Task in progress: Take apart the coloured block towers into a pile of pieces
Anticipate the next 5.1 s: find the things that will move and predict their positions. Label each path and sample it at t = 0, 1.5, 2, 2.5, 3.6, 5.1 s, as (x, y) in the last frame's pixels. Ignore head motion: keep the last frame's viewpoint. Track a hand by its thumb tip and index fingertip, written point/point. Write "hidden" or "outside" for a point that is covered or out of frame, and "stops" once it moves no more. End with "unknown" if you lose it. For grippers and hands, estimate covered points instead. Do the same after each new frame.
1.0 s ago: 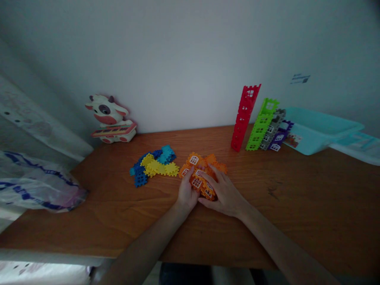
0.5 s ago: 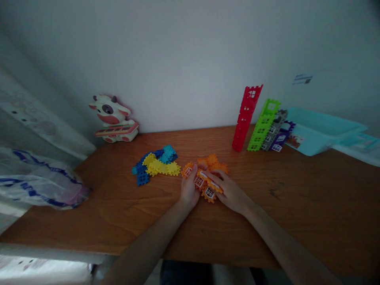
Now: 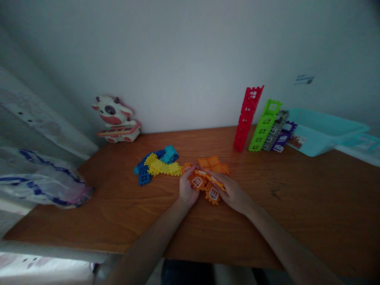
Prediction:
bunch of orange block pieces: (205, 179) (209, 182) (216, 182) (225, 176) (216, 179) (214, 176)
left hand: (196, 166)/(196, 167) (201, 168)/(202, 171) (187, 161)/(188, 167) (197, 165)/(190, 168) (211, 171)/(212, 172) (201, 167)/(198, 163)
right hand: (213, 184)/(205, 170) (215, 191)/(205, 173) (211, 184)/(211, 171) (218, 174)/(220, 163) (214, 183)/(214, 166) (219, 178)/(217, 168)

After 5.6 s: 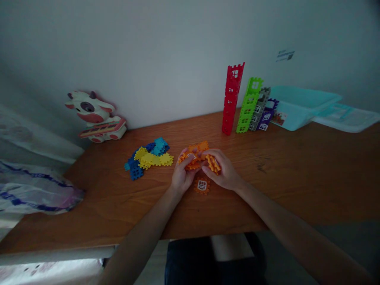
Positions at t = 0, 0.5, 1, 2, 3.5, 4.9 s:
bunch of orange block pieces: (202, 163) (204, 168) (194, 164) (144, 153) (151, 156) (151, 156)
bunch of plain orange tiles: (199, 148) (199, 148) (199, 148) (199, 148) (205, 153) (198, 154)
orange tile with white window: (202, 185) (202, 185) (202, 185) (194, 174) hidden hidden
left hand: (194, 157)/(188, 149) (206, 161)/(205, 157) (202, 160)/(196, 152) (157, 154)/(154, 143) (204, 164)/(204, 150) (193, 152)/(193, 148)
right hand: (205, 167)/(204, 154) (196, 184)/(199, 155) (197, 181)/(206, 145) (194, 179)/(191, 171) (202, 157)/(205, 151) (204, 151)/(201, 141)

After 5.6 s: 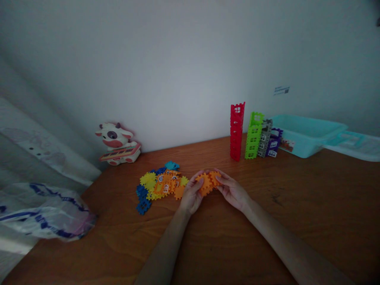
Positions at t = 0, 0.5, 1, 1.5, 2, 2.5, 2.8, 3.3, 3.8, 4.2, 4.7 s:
bunch of plain orange tiles: (207, 182) (208, 183) (198, 181) (199, 182) (185, 174) (159, 179) (169, 178) (161, 182) stops
orange tile with white window: hidden hidden (218, 183) (220, 173) (192, 185) stops
red block tower: (237, 131) (237, 131) (237, 131) (237, 131) (237, 131) (237, 131) (237, 131) (237, 131) (235, 135) (219, 152) (223, 173)
left hand: (203, 178)/(202, 172) (200, 175)/(203, 174) (198, 175)/(197, 172) (196, 176)/(196, 173) (187, 171)/(183, 166) (158, 175)/(155, 170) (170, 174)/(166, 169) (206, 191)/(211, 189) (201, 191)/(209, 188) (208, 186)/(195, 167) (206, 185)/(194, 170)
right hand: (216, 178)/(215, 170) (209, 183)/(207, 173) (211, 186)/(210, 177) (216, 177)/(220, 170) (210, 187)/(210, 175) (210, 188)/(208, 184) (211, 187)/(209, 181) (236, 147)/(242, 136) (232, 124)/(235, 117) (224, 144)/(235, 139) (241, 169)/(241, 168)

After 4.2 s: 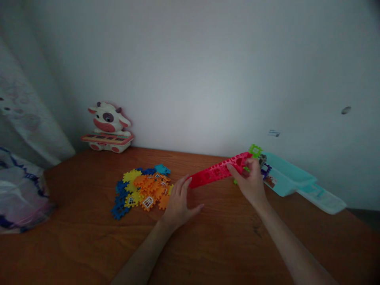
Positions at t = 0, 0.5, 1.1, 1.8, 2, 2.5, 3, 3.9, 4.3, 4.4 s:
red block tower: (218, 171) (214, 192) (207, 203) (199, 205) (195, 204) (200, 212) (200, 211) (202, 219) (212, 207) (213, 206)
red block tower section: hidden hidden hidden (234, 214) (244, 214) (230, 207) (231, 211) (233, 220) stops
left hand: (199, 201)/(192, 178) (196, 200)/(189, 181) (192, 205)/(199, 196) (196, 212)/(198, 199) (202, 207)/(197, 194) (203, 193)/(206, 202) (195, 190)/(207, 200) (210, 202)/(212, 203) (196, 202)/(211, 194) (196, 206)/(211, 194)
right hand: (230, 165)/(239, 164) (233, 192)/(232, 192) (222, 204)/(240, 192) (223, 212)/(228, 204) (228, 209)/(235, 200) (226, 199)/(218, 197) unknown

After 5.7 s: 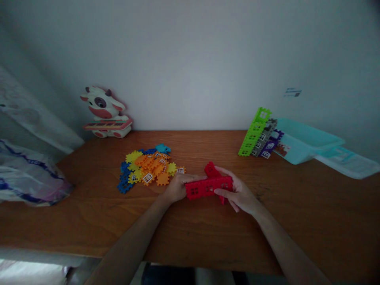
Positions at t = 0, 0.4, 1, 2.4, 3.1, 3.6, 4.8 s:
red block tower: (208, 187) (206, 186) (198, 181) (198, 165) stops
red block tower section: (214, 172) (214, 172) (214, 172) (214, 175) (218, 182) (211, 188) (203, 167)
left hand: (201, 190)/(205, 181) (203, 181)/(205, 181) (194, 166)/(196, 167) (200, 181)/(205, 172) (203, 191)/(212, 175) (205, 188)/(212, 181) (193, 167)/(189, 157)
right hand: (215, 189)/(216, 168) (215, 191)/(214, 170) (221, 190)/(211, 185) (230, 172)/(228, 166) (224, 175)/(226, 172) (216, 184)/(217, 180) (220, 165)/(214, 162)

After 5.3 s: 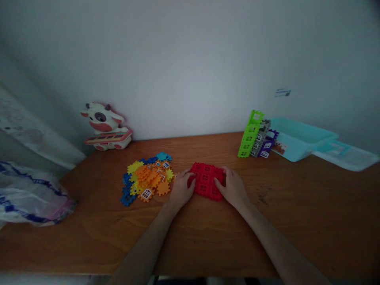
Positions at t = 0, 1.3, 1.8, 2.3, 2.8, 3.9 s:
red block tower: (207, 180) (206, 184) (212, 183) (212, 177) (201, 174) (202, 180)
red block tower section: (207, 179) (205, 185) (209, 185) (210, 180) (200, 176) (201, 180)
left hand: (193, 180)/(196, 175) (204, 181)/(204, 175) (205, 178)/(208, 175) (207, 179)/(206, 169) (207, 176)/(204, 171) (191, 168)/(199, 169)
right hand: (216, 178)/(219, 168) (210, 179)/(211, 167) (209, 179)/(211, 171) (208, 185)/(208, 169) (200, 195)/(205, 169) (209, 180)/(203, 172)

